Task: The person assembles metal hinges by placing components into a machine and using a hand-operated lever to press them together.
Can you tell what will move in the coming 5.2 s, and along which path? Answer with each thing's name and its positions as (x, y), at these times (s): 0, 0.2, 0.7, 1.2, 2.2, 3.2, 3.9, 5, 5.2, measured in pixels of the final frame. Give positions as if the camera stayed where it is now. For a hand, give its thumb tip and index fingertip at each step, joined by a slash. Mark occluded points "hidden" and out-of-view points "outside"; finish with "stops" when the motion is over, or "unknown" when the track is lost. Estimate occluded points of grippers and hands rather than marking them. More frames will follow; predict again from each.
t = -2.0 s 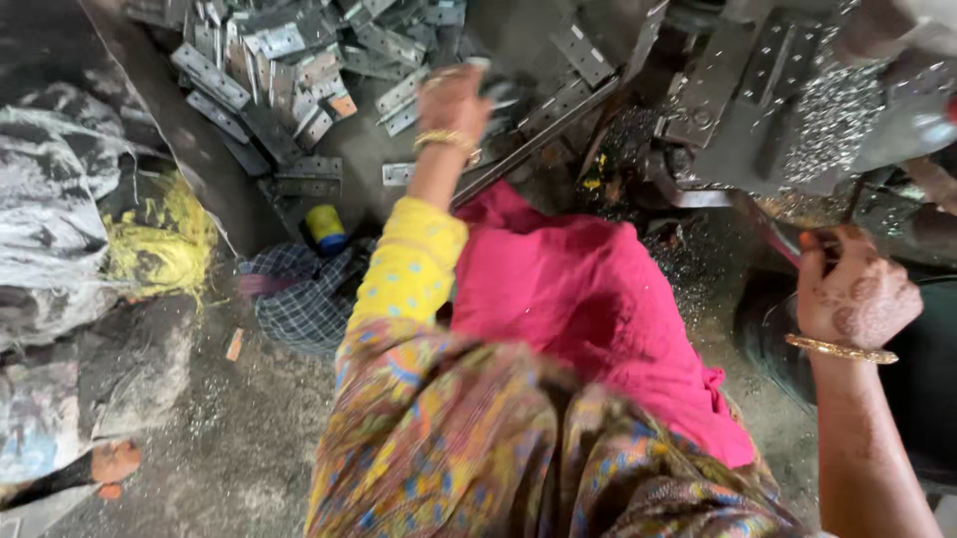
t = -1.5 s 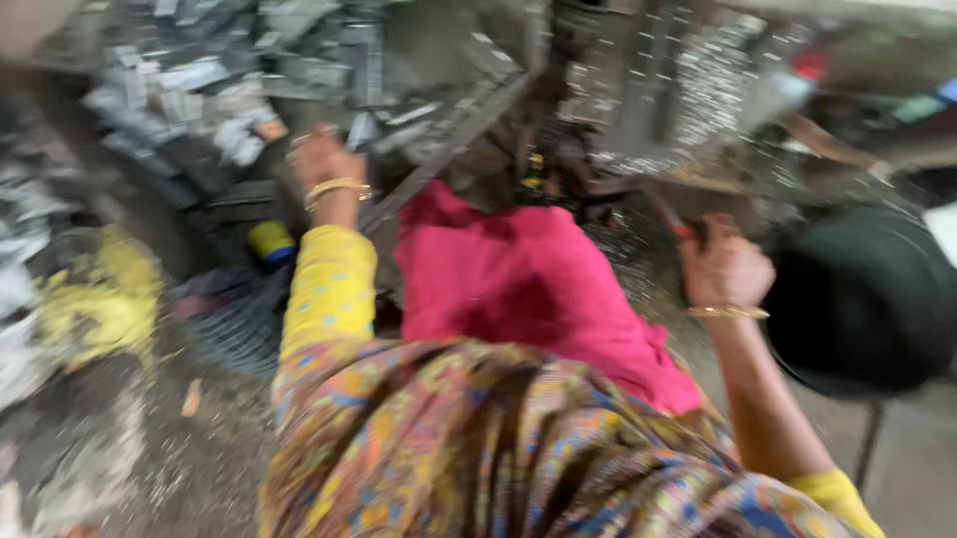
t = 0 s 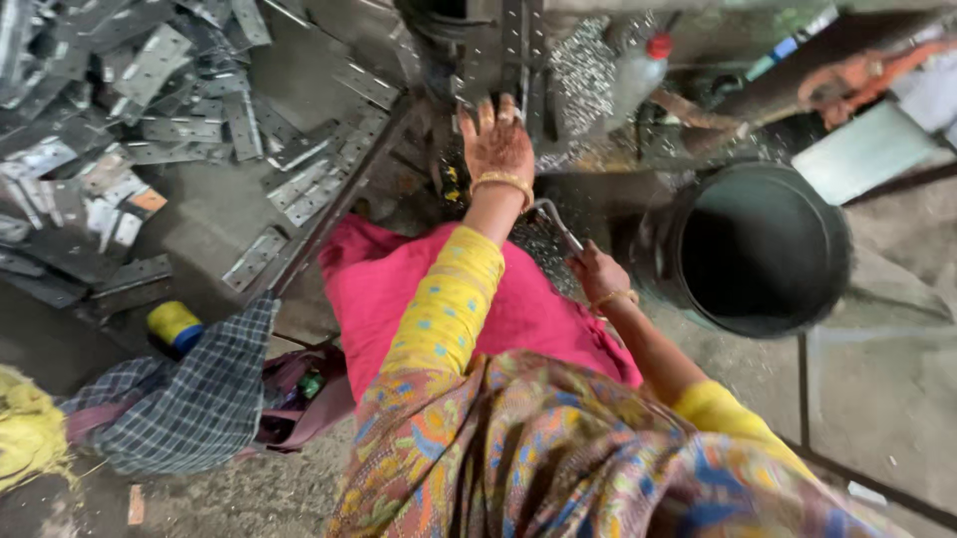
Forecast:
bent metal lever handle: (553, 217) (565, 216) (563, 227) (566, 230) (575, 217) (566, 220) (567, 225) (565, 211) (554, 213)
steel hinge: (523, 99) (529, 100) (536, 77) (538, 58) (536, 113) (533, 77) (538, 51) (543, 45) (543, 45)
steel hinge: hidden hidden hidden hidden hidden hidden hidden (387, 110) (497, 116)
left hand: (518, 132)/(515, 111) (523, 136)/(522, 121) (530, 126)/(529, 109) (536, 136)/(534, 87) (533, 145)/(527, 132) (533, 123)/(529, 117) (538, 112)/(533, 101) (377, 126)/(373, 96) (506, 146)/(508, 120)
right hand: (574, 259)/(588, 251) (582, 254)/(601, 251) (574, 262)/(594, 256) (576, 270)/(594, 268) (581, 251)/(608, 238) (576, 263)/(598, 255) (572, 266)/(590, 266) (578, 262)/(597, 255) (571, 263)/(591, 260)

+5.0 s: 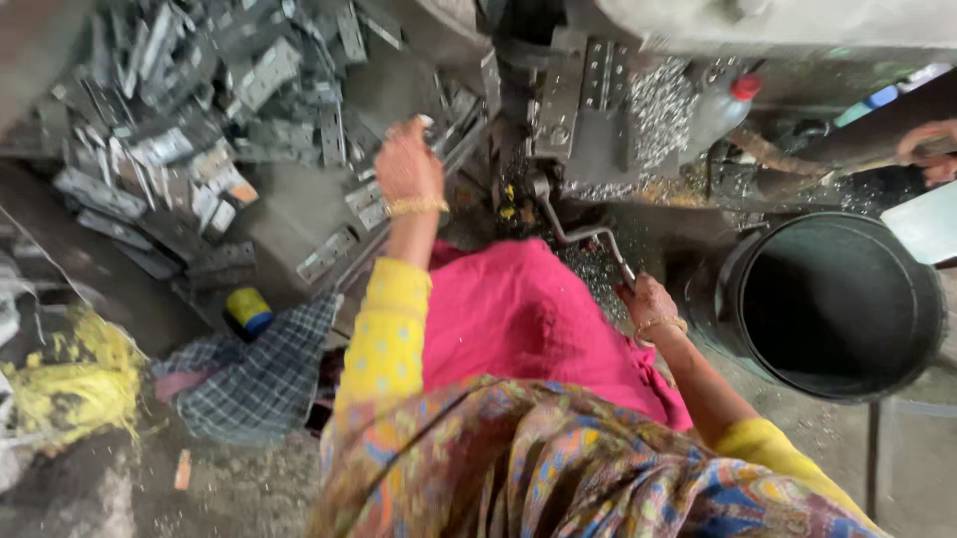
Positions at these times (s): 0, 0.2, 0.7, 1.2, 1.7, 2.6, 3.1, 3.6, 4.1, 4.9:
steel hinge: (604, 75) (604, 75) (581, 74) (580, 74) (584, 72) hidden hidden hidden hidden hidden
steel hinge: (443, 134) (545, 143) (576, 131) (578, 124) (585, 113) (602, 182) (586, 152) (585, 125) (578, 95) (588, 84)
left hand: (432, 149)/(431, 122) (551, 170)/(554, 147) (576, 149)/(568, 130) (574, 145)/(570, 135) (581, 139)/(578, 128) (590, 192)/(593, 169) (576, 181)/(572, 163) (581, 162)/(574, 162) (575, 145)/(569, 138) (420, 178)/(402, 148)
right hand: (615, 287)/(635, 281) (608, 287)/(629, 285) (613, 284)/(633, 278) (612, 292)/(634, 291) (619, 286)/(641, 286) (625, 262)/(650, 251) (628, 264)/(649, 248) (628, 289)/(647, 288) (617, 285)/(636, 279) (615, 290)/(634, 284)

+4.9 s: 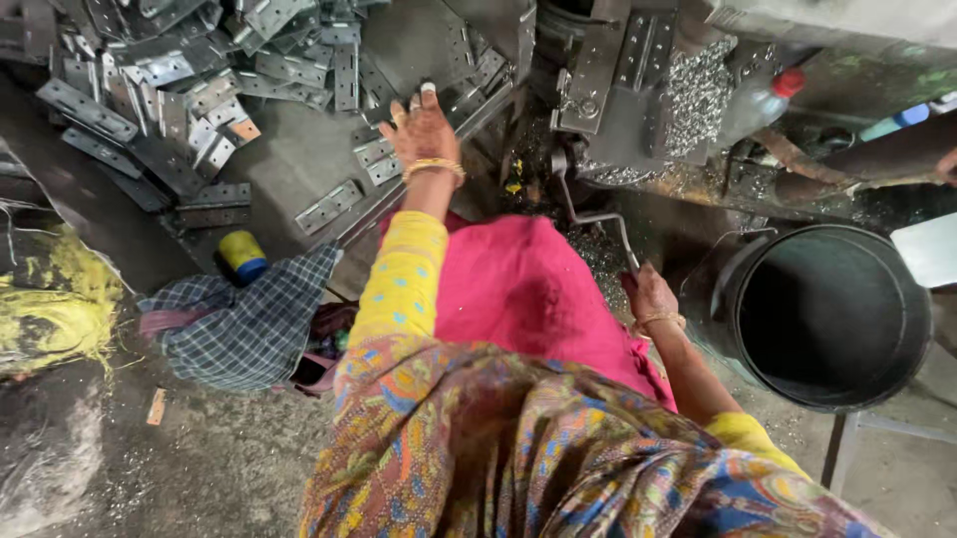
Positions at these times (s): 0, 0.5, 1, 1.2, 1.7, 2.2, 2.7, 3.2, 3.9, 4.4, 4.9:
bent metal lever handle: (618, 223) (620, 214) (644, 233) (616, 232) (622, 226) (631, 226) (617, 229) (631, 225) (618, 227) (628, 221) (630, 229)
steel hinge: (456, 108) (512, 82) (627, 115) (629, 104) (633, 88) (648, 62) (642, 49) (625, 162) (622, 97) (645, 72) (647, 54)
left hand: (445, 119)/(432, 82) (500, 107)/(491, 89) (623, 146)/(614, 139) (620, 138)/(616, 124) (623, 124)/(615, 117) (626, 146)/(632, 94) (630, 111)/(635, 78) (610, 164)/(623, 147) (621, 140)/(612, 136) (623, 121)/(620, 122) (614, 126)/(613, 113)
right hand: (620, 273)/(640, 271) (620, 265)/(636, 261) (648, 263)/(667, 254) (620, 278)/(638, 277) (630, 278)/(650, 278) (632, 279)/(656, 279) (621, 278)/(639, 280) (627, 249)/(654, 240) (627, 268)/(647, 255) (627, 266)/(643, 262) (633, 260)/(653, 263)

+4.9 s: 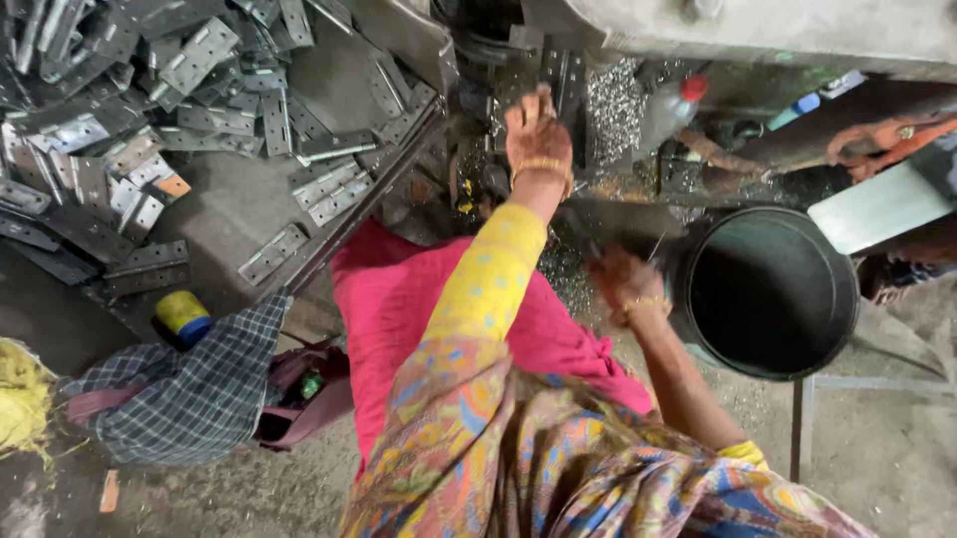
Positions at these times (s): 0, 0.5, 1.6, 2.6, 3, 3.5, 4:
steel hinge: hidden (424, 103) (547, 126) (560, 122) (553, 90) (559, 172) (554, 145)
left hand: (546, 147)/(543, 135) (447, 130)/(424, 106) (545, 153)/(535, 129) (555, 150)/(548, 130) (542, 141)/(544, 109) (549, 189)/(551, 167) (545, 178)/(539, 168)
right hand: (586, 268)/(605, 268) (588, 283)/(601, 276) (584, 281)/(600, 276) (580, 274)/(598, 277) (581, 279)/(601, 276) (581, 269)/(606, 256) (585, 270)/(604, 249)

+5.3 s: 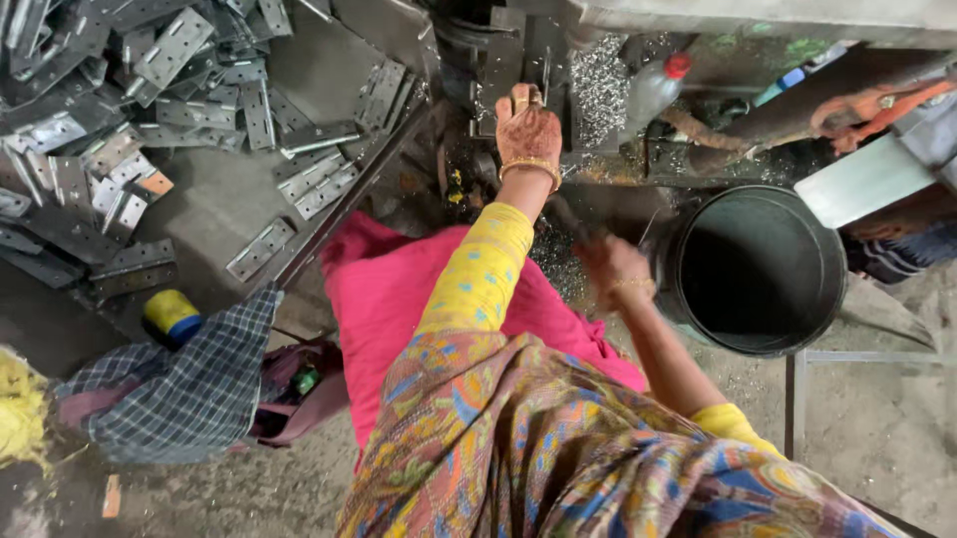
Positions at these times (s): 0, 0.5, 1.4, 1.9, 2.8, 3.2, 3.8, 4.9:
steel hinge: (544, 79) (550, 76) (552, 50) (552, 50) (548, 47) (548, 39) hidden hidden
steel hinge: hidden hidden (371, 98) (403, 97) (543, 105) (546, 89) (541, 62) (541, 93)
left hand: (543, 131)/(537, 132) (540, 139)/(534, 129) (361, 109)/(329, 92) (411, 118)/(402, 97) (542, 127)/(533, 116) (537, 126)/(534, 112) (532, 116)/(532, 94) (550, 134)/(541, 131)

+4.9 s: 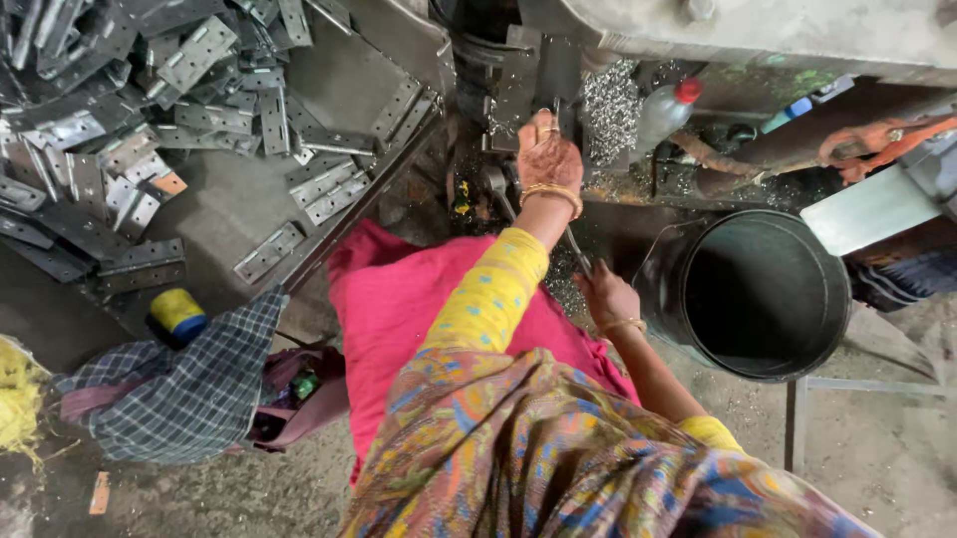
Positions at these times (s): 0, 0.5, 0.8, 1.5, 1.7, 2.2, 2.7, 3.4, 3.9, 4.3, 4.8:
bent metal lever handle: (573, 242) (571, 243) (565, 245) (562, 255) (580, 238) (571, 237) (575, 239) (579, 195) (575, 242) stops
steel hinge: (556, 120) (559, 128) (558, 107) (545, 92) (569, 82) (569, 82) (569, 82) (569, 82) (570, 68) (575, 71) (566, 75)
steel hinge: (338, 142) (338, 142) (338, 142) (338, 142) (338, 142) (338, 142) (335, 152) (570, 156) (569, 122) (571, 128) (559, 129)
left hand: (563, 159)/(555, 156) (553, 165)/(547, 155) (555, 165)/(549, 155) (544, 178)/(537, 136) (546, 157)/(546, 136) (436, 141)/(432, 110) (348, 155)/(351, 145) (543, 172)/(559, 152) (562, 162)/(554, 152) (555, 175)/(553, 144) (558, 143)/(550, 129)
right hand: (574, 279)/(592, 273) (574, 281)/(591, 282) (572, 283)/(590, 283) (569, 288)/(593, 287) (584, 274)/(601, 274) (580, 287)/(596, 288) (579, 281)/(600, 274) (596, 212)/(618, 186) (585, 285)/(600, 278) (583, 282)/(598, 282) (581, 288)/(604, 290)

